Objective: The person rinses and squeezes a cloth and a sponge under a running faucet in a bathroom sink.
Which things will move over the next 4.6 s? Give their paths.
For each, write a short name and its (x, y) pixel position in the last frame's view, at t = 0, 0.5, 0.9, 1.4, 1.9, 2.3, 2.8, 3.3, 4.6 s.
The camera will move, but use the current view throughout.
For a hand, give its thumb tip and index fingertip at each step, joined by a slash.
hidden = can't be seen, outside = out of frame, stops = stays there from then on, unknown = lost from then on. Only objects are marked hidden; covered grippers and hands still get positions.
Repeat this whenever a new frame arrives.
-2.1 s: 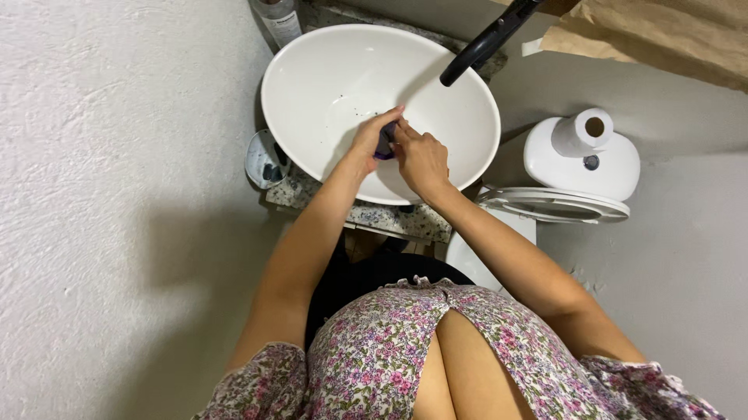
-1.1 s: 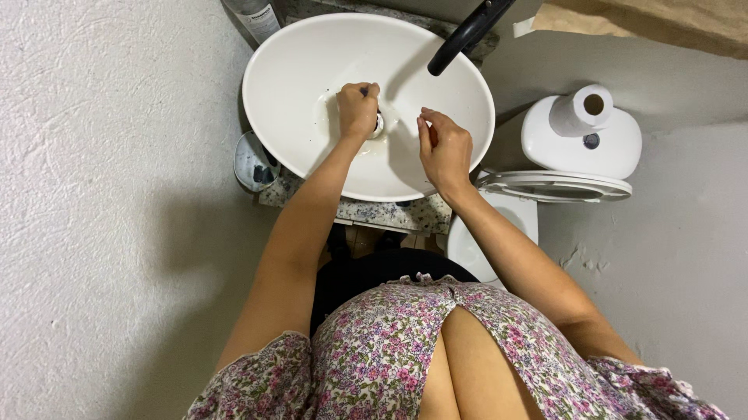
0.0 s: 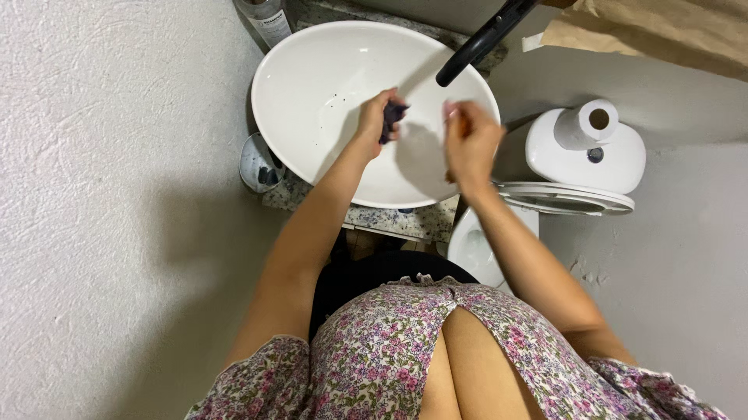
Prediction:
purple and gray sponge: (392, 119) (417, 107) (425, 106) (448, 104) (316, 72) (384, 184) (382, 74) (283, 101) (320, 130)
orange cloth: (462, 126) (526, 18) (545, 40) (541, 53) (537, 52) (527, 57) (533, 51) (526, 44) (513, 49)
black faucet lever: hidden hidden (522, 13) (521, 19) (521, 26) (511, 25) (517, 23) hidden hidden
left hand: (392, 86)/(402, 105) (398, 69)/(443, 93) (408, 71)/(441, 86) (469, 121)/(450, 92) (334, 102)/(357, 86) (391, 201)/(392, 178) (418, 98)/(410, 58) (308, 138)/(317, 104) (351, 149)/(351, 107)
right hand: (452, 102)/(451, 113) (499, 6)/(513, 20) (521, 27)/(528, 24) (519, 33)/(522, 42) (514, 31)/(525, 40) (507, 32)/(520, 42) (511, 29)/(521, 39) (505, 17)/(513, 28) (493, 22)/(504, 36)

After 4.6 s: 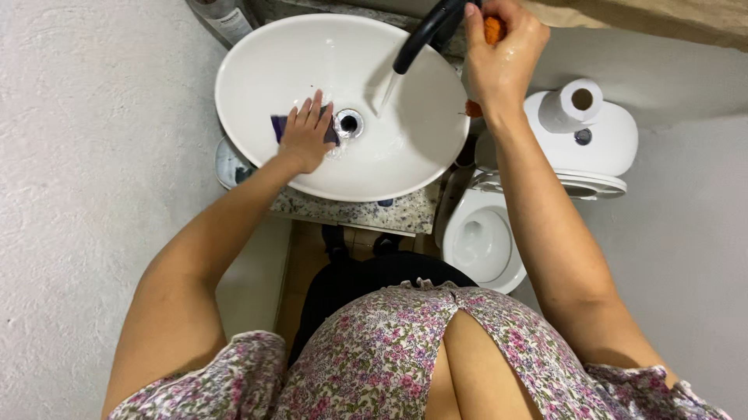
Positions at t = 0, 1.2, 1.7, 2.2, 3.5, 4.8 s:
purple and gray sponge: (304, 127) (360, 140) (387, 102) (398, 111) (364, 92) (357, 145)
orange cloth: (493, 31) (493, 38) (497, 37) (476, 22) (486, 69) (479, 81)
left hand: (338, 145)/(335, 103) (371, 162)/(388, 130) (364, 77)/(382, 77) (385, 82)/(410, 86) (357, 62)/(368, 51) (364, 121)/(363, 140)
right hand: (471, 5)/(484, 19) (475, 8)/(484, 22) (475, 8)/(487, 24) outside/(465, 13) (462, 42)/(465, 55) (456, 54)/(457, 70)

